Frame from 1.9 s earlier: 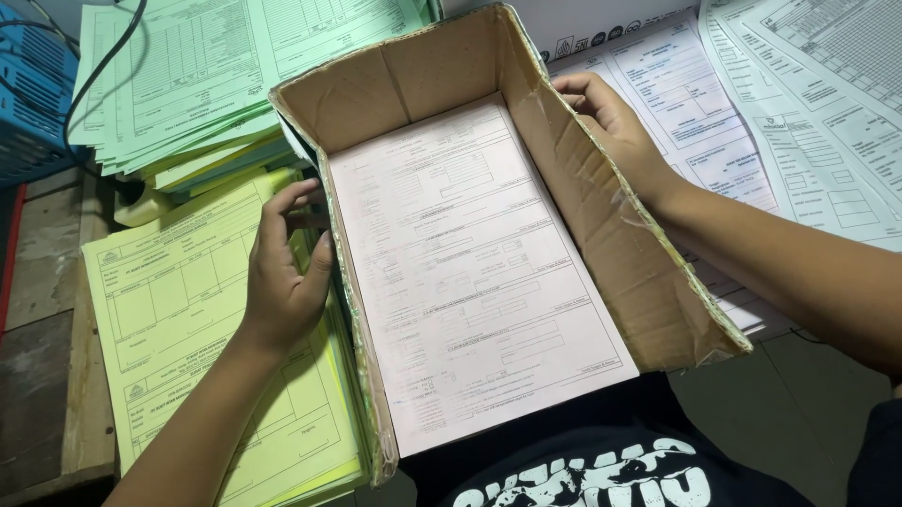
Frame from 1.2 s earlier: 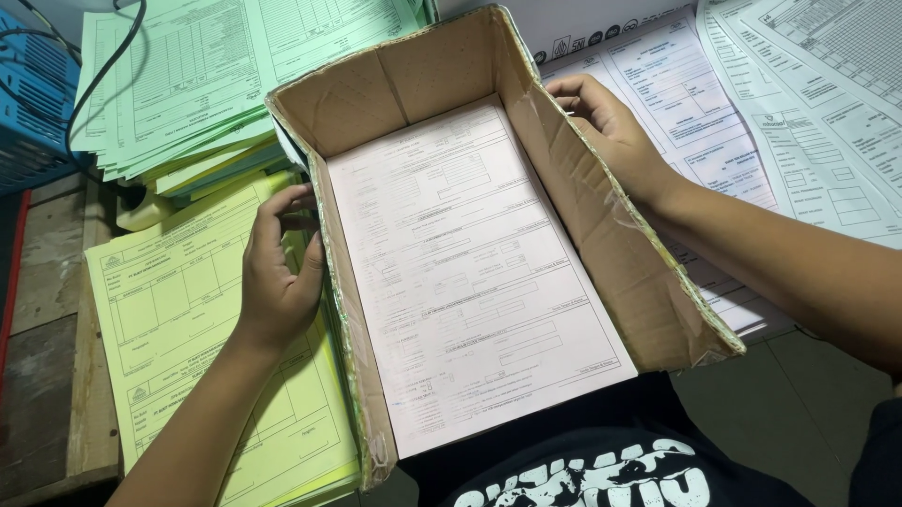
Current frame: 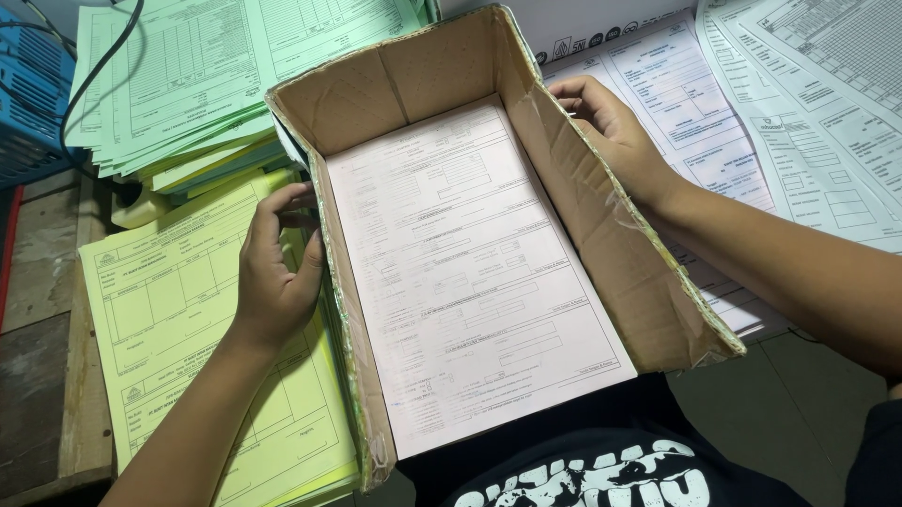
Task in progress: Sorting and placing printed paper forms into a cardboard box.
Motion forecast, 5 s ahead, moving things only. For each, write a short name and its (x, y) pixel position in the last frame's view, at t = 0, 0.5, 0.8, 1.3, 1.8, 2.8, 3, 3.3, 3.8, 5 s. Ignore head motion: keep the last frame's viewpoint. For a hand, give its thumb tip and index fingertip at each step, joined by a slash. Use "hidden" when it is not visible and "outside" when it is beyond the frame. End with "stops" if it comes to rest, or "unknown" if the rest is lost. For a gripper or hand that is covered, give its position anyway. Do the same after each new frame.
left hand: (320, 235)/(308, 189) (322, 233)/(307, 189) (320, 235)/(307, 189) (322, 233)/(305, 189) (322, 233)/(308, 196) (322, 233)/(311, 197) (322, 234)/(309, 198) (322, 233)/(311, 197) (288, 279)/(297, 231) (288, 277)/(294, 245)

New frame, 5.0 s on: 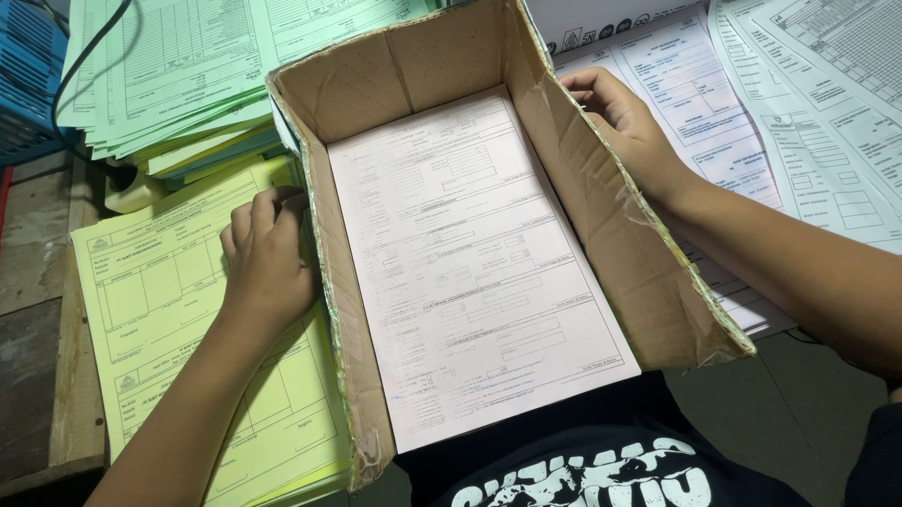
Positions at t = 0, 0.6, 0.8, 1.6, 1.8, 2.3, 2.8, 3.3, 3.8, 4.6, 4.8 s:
open cardboard box: (486, 235) (486, 215) stops
yellow printed form: (210, 338) (210, 338) (210, 338) (169, 355) (152, 357) (145, 368) (165, 385) (355, 231) (420, 222) (467, 248) (468, 247)
left hand: (286, 266)/(293, 234) (291, 267)/(291, 250) (300, 259)/(294, 246) (299, 487)/(295, 440) (242, 466)/(235, 458) outside outside (259, 454)/(274, 434) (443, 367)/(449, 355) (439, 405)/(429, 440) (449, 402)/(433, 402)
right hand: (576, 110)/(554, 95) (581, 282)/(557, 224) (599, 408)/(549, 339) (299, 309)/(279, 272) (295, 312)/(296, 280) (285, 324)/(235, 315) (226, 327)/(190, 331) (470, 198)/(456, 192) (608, 399)/(546, 253) (614, 343)/(585, 329) (592, 364)/(533, 324)

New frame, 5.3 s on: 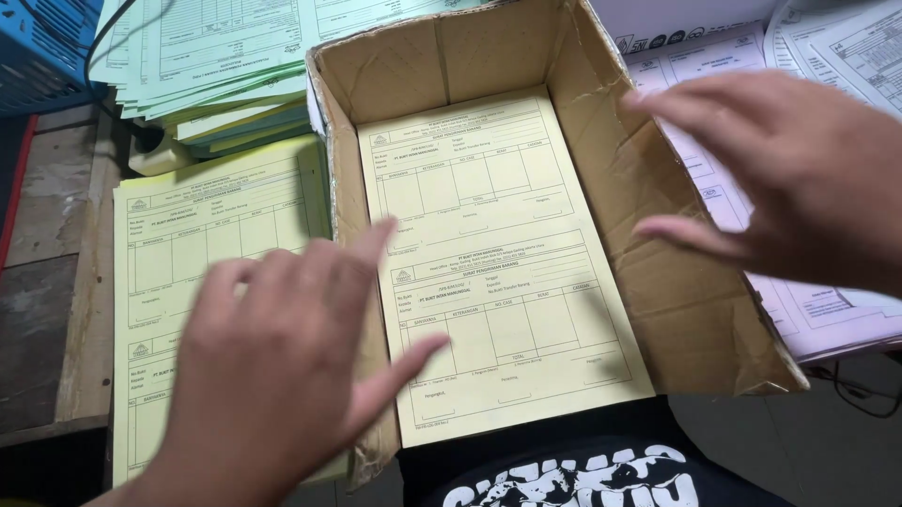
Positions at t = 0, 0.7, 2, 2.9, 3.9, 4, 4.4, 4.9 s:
green printed form: (275, 28) (275, 28) outside outside (573, 144) (589, 179) (591, 193) (512, 256)
left hand: (441, 350)/(382, 233) (240, 108)/(256, 41) (254, 40)/(257, 27) (253, 28)/(248, 24) (498, 226)/(493, 244) (527, 289)/(503, 283) (471, 353)/(505, 254) (448, 404)/(430, 429)
right hand: (649, 239)/(634, 109) (648, 281)/(622, 184) (619, 284)/(585, 215) (617, 289)/(578, 225) (844, 135)/outside (808, 172)/(862, 49) (704, 331)/(676, 298) (651, 374)/(593, 367)

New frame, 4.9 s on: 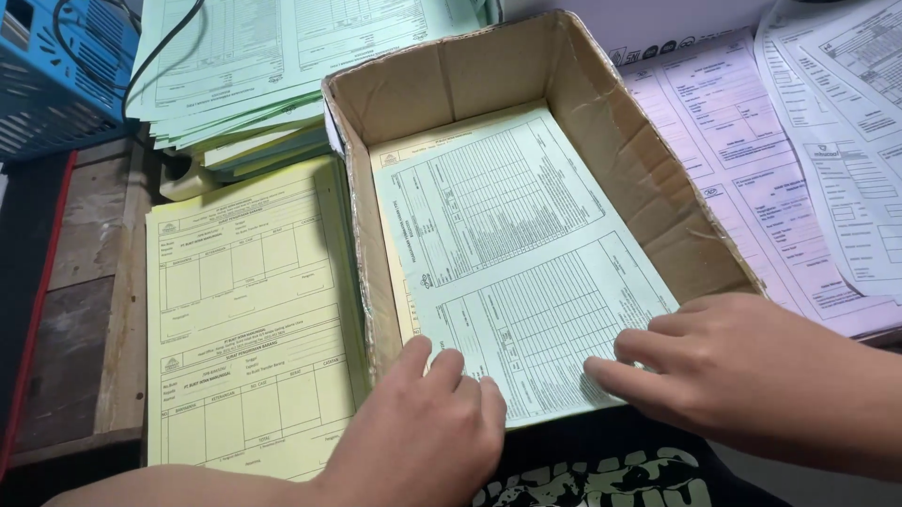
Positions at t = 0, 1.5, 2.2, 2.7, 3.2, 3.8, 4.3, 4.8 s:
left hand: (466, 409)/(450, 434) (357, 187)/(355, 174) (358, 191)/(356, 169) (359, 191)/(359, 172) (359, 191)/(360, 171) (361, 189)/(360, 170) (472, 251)/(469, 227) (811, 285)/(748, 247)
right hand: (663, 373)/(606, 368) (598, 156)/(597, 122) (597, 161)/(597, 130) (602, 149)/(600, 131) (601, 148)/(601, 134) (602, 149)/(600, 132) (751, 257)/(729, 158) outside

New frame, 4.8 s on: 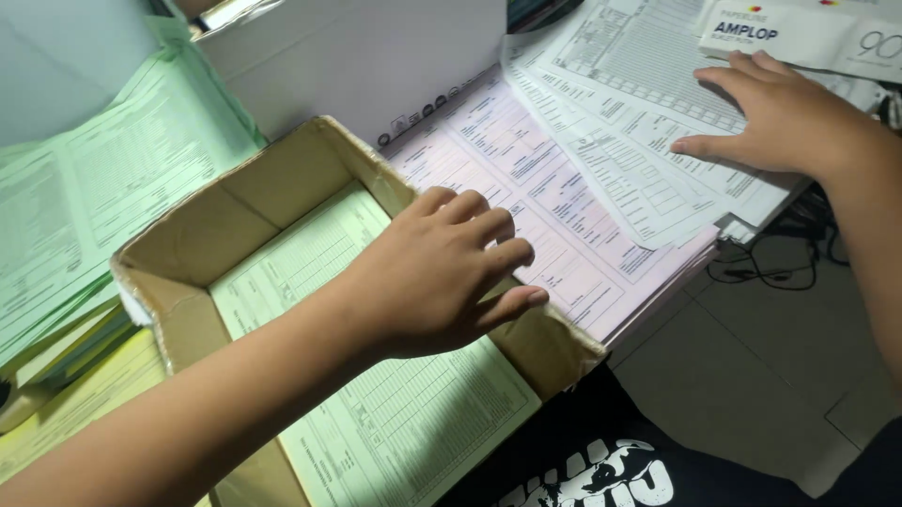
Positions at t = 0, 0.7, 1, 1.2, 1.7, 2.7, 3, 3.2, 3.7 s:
white grid form: (676, 49) (690, 40) (683, 29) (688, 23) (590, 115) (282, 235) (215, 364) (271, 387) (336, 381)
left hand: (545, 300)/(513, 273) (572, 280)/(521, 280) (567, 292)/(568, 252) (562, 289)/(582, 224) (553, 225)/(568, 93) (277, 348)/(264, 324) (289, 439)/(262, 417) (286, 505)/outside outside
right hand: (675, 146)/(697, 70) (717, 102)/(714, 103) (730, 76)/(731, 80) (754, 53)/(741, 56) (606, 135)/(626, 139) (497, 244)/(475, 257) (462, 344)/(411, 352) (488, 402)/(432, 414) (503, 414)/(429, 424)

